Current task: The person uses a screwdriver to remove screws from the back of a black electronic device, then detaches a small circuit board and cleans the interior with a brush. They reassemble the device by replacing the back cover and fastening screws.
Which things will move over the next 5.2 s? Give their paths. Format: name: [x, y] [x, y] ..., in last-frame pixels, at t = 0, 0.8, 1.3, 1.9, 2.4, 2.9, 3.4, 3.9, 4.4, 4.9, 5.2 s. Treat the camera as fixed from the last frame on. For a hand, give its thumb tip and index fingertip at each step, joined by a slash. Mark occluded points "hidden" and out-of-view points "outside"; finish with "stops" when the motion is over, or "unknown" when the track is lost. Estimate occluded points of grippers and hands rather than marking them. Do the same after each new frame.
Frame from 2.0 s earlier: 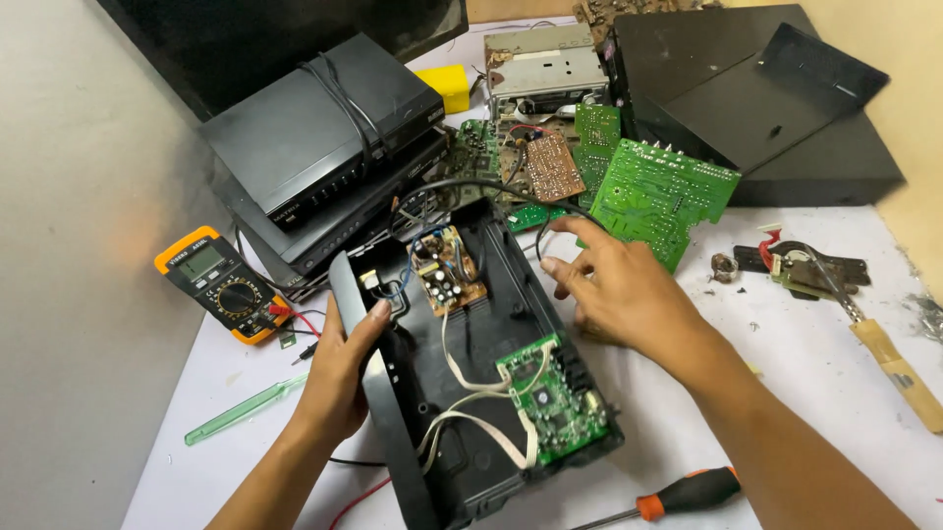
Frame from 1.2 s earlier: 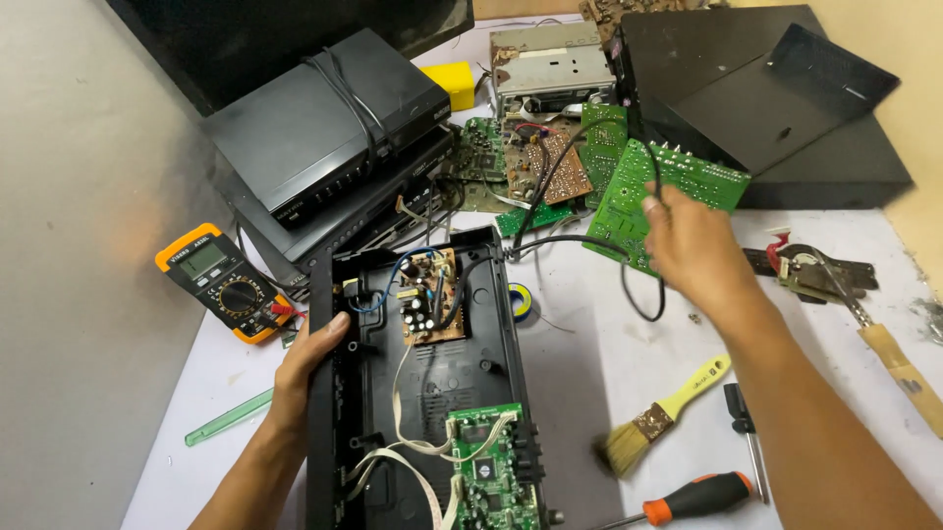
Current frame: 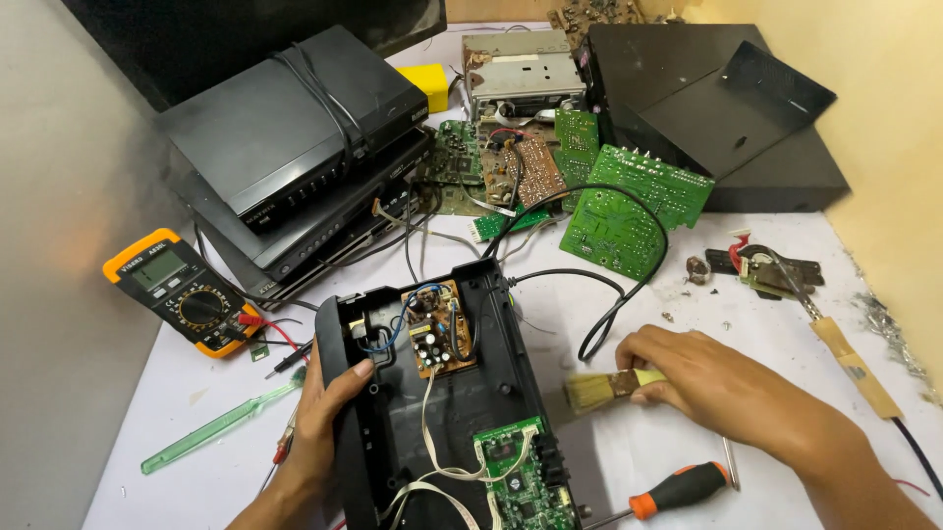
black device chassis with circuit boards: [442, 420] [434, 423] [444, 419] [477, 381] [451, 319] [484, 360] [526, 379] [597, 281] [568, 329] [627, 255] [591, 301]
yellow-handled brush: [634, 383] [572, 292] [676, 183] [618, 376] outside [682, 330] [646, 362] [702, 310] [685, 319] [721, 305] [694, 315]
black power cord: [659, 236] [482, 277] [630, 198] [434, 481] [436, 463] [340, 398] [337, 404] [214, 372] [244, 426] stops
small yellow and blue spool: [495, 305] [495, 305] [495, 305] [495, 305] [495, 305] [495, 305] [495, 305] [495, 305] [492, 300] [489, 295] [457, 244]
left hand: [365, 365]/[357, 309] [352, 372]/[347, 309] [360, 359]/[351, 300] [382, 330]/[362, 295] [336, 295]/[335, 292] [349, 306]/[354, 360] [433, 350]/[364, 261] [206, 248]/[236, 239] [172, 296]/[166, 279] [493, 363]/[521, 338] [472, 297]/[484, 281]
right hand: [635, 402]/[631, 386] [534, 323]/[530, 288] [633, 160]/[603, 151] outside/[461, 514] outside/[594, 522] [635, 332]/[642, 306] [612, 380]/[595, 353] [694, 364]/[678, 317] [673, 383]/[659, 342] [724, 312]/[702, 305] [679, 325]/[668, 327]

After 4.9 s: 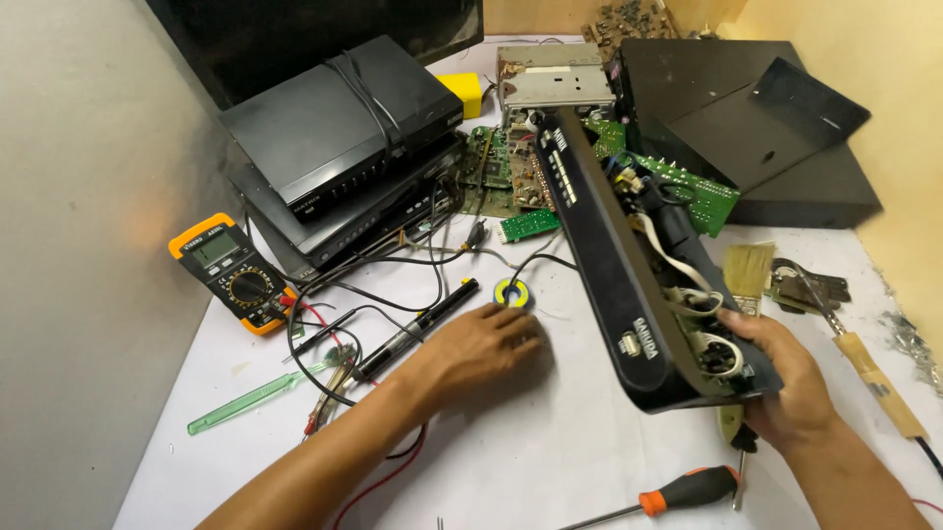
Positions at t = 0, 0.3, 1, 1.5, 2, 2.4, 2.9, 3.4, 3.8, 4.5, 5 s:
black device chassis with circuit boards: [648, 265] [611, 307] [564, 385] [547, 392] [547, 382] [540, 401] stops
yellow-handled brush: [741, 317] [713, 325] [664, 364] [643, 404] [640, 407] [665, 375] [673, 308] [660, 349] [669, 359] [663, 348] [671, 365]
black power cord: [302, 361] [302, 361] [302, 361] [302, 361] [302, 361] [302, 361] [526, 257] [513, 248] stops
small yellow and blue spool: [511, 293] [483, 244] [471, 235] stops
black desoldering pump with yellow tip: [415, 328] [415, 328] [415, 328] [415, 328] [415, 328] [415, 328] [415, 328] [433, 283] [437, 292] [439, 312] [447, 296]
left hand: [511, 360]/[540, 338] [495, 295]/[507, 281] [444, 267]/[476, 242] [474, 334]/[475, 286] [473, 324]/[476, 279] [461, 359]/[472, 308] [472, 360]/[479, 310] [431, 297]/[439, 269] [444, 313]/[458, 295] [413, 300]/[419, 305] [442, 317]/[451, 282]
right hand: [743, 323]/[722, 315] [698, 334]/[687, 335] [638, 380]/[622, 344] [623, 416]/[619, 386] [632, 417]/[624, 391] [636, 377]/[627, 363] [664, 321]/[676, 300] [670, 371]/[651, 289] [653, 374]/[659, 309] [655, 369]/[666, 305] [664, 380]/[671, 336]

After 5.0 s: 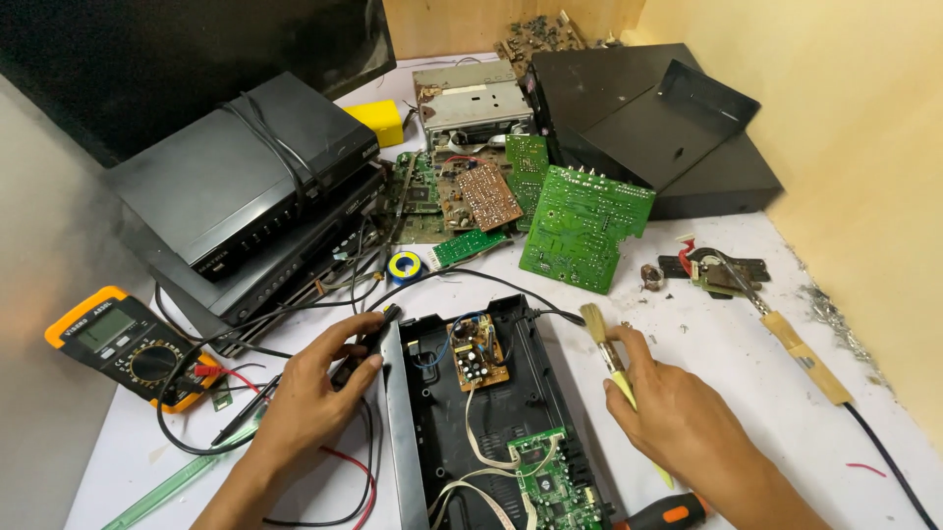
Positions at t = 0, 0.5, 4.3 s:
black device cover with stickers: [675, 127] [675, 127] [542, 402]
yellow-handled brush: [616, 371] [629, 326] [498, 283]
black desoldering pump with yellow tip: [358, 350] [361, 341] [365, 314]
left hand: [378, 359]/[384, 320] [387, 370]/[387, 319] [415, 444]/[403, 311]
right hand: [611, 387]/[612, 341] [629, 339]/[639, 303] [764, 437]/[743, 376]

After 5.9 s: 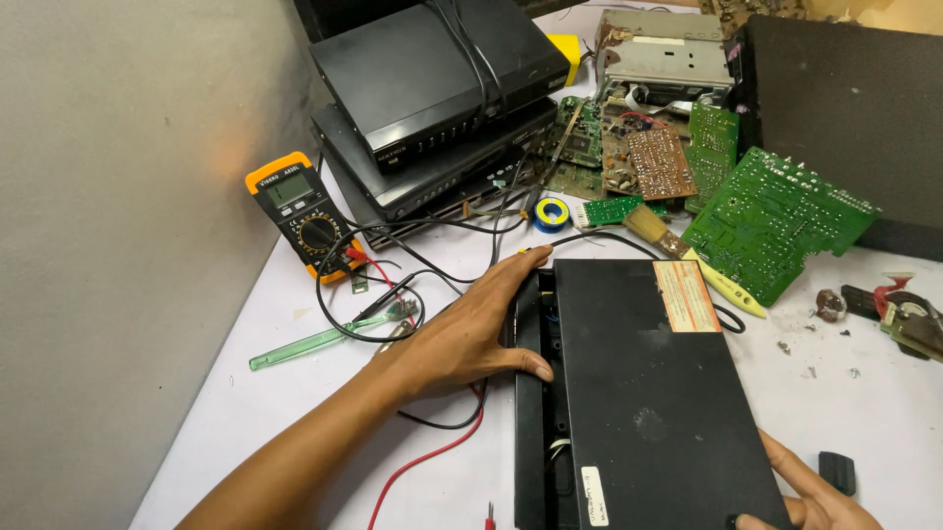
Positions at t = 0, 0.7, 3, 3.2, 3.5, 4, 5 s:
black device cover with stickers: [656, 405] [657, 407] [657, 413] [660, 415] [661, 416] [660, 417] [697, 404]
left hand: [551, 378]/[545, 251] [552, 376]/[561, 268] [550, 390]/[559, 266] [552, 388]/[561, 267] [550, 385]/[561, 270] [554, 383]/[560, 273] [523, 272]/[545, 243]
right hand: [786, 502]/[751, 435] [732, 514]/[756, 411] unknown

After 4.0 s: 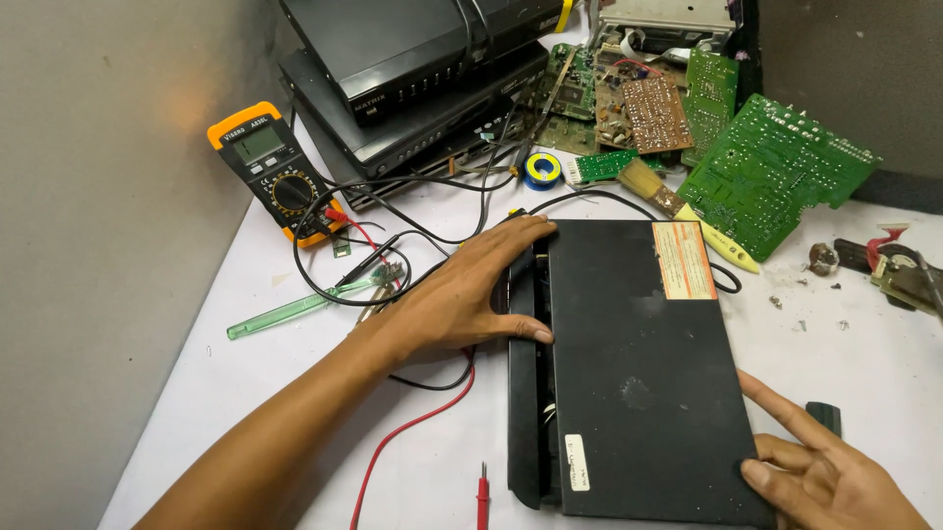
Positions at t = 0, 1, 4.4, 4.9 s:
black device cover with stickers: [653, 372] [687, 360] hidden hidden
left hand: [547, 342]/[552, 228] [514, 224]/[537, 194] [483, 289]/[486, 269] [586, 315]/[580, 286]
right hand: [746, 453]/[741, 373] [849, 427]/[823, 398] unknown

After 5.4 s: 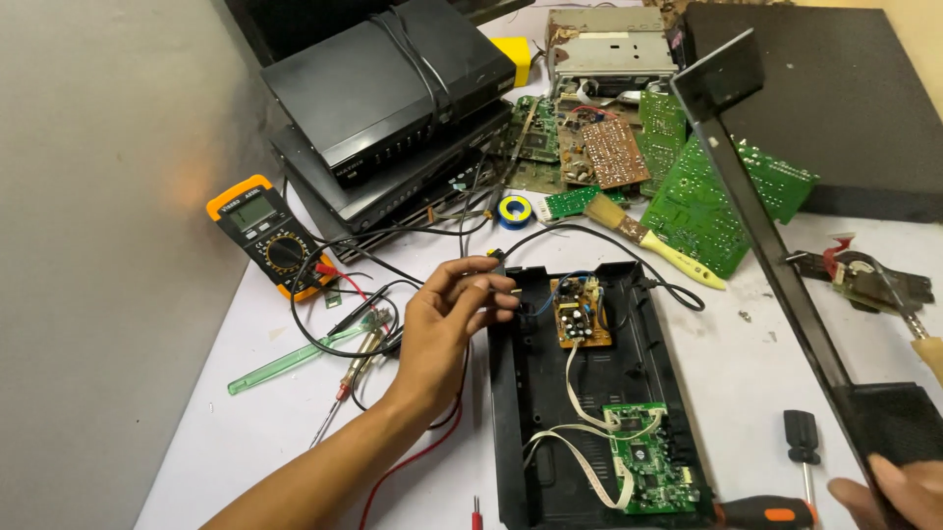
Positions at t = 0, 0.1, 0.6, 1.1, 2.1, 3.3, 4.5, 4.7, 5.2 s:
black device chassis with circuit boards: [592, 395] [592, 395] [592, 395] [592, 395] [592, 395] [511, 420] [583, 409] [591, 387] [577, 324]
black device cover with stickers: [788, 280] [778, 299] [657, 323] [538, 254] [661, 405] [610, 398] [608, 397] [615, 383] [593, 317]
left hand: [485, 279]/[493, 266] [482, 278]/[492, 264] [588, 380]/[620, 355] [450, 272]/[482, 234] [506, 300]/[512, 295] [516, 333]/[511, 286] [547, 387]/[488, 365] [548, 370]/[494, 358] [538, 346]/[516, 300]
right hand: [831, 484]/[886, 448] [810, 480]/[858, 432] [680, 502]/[660, 483] [709, 413]/[804, 339] [739, 419]/[749, 351] [666, 400]/[683, 324] [679, 391]/[663, 375] [697, 378]/[702, 339] [678, 280]/[661, 252]

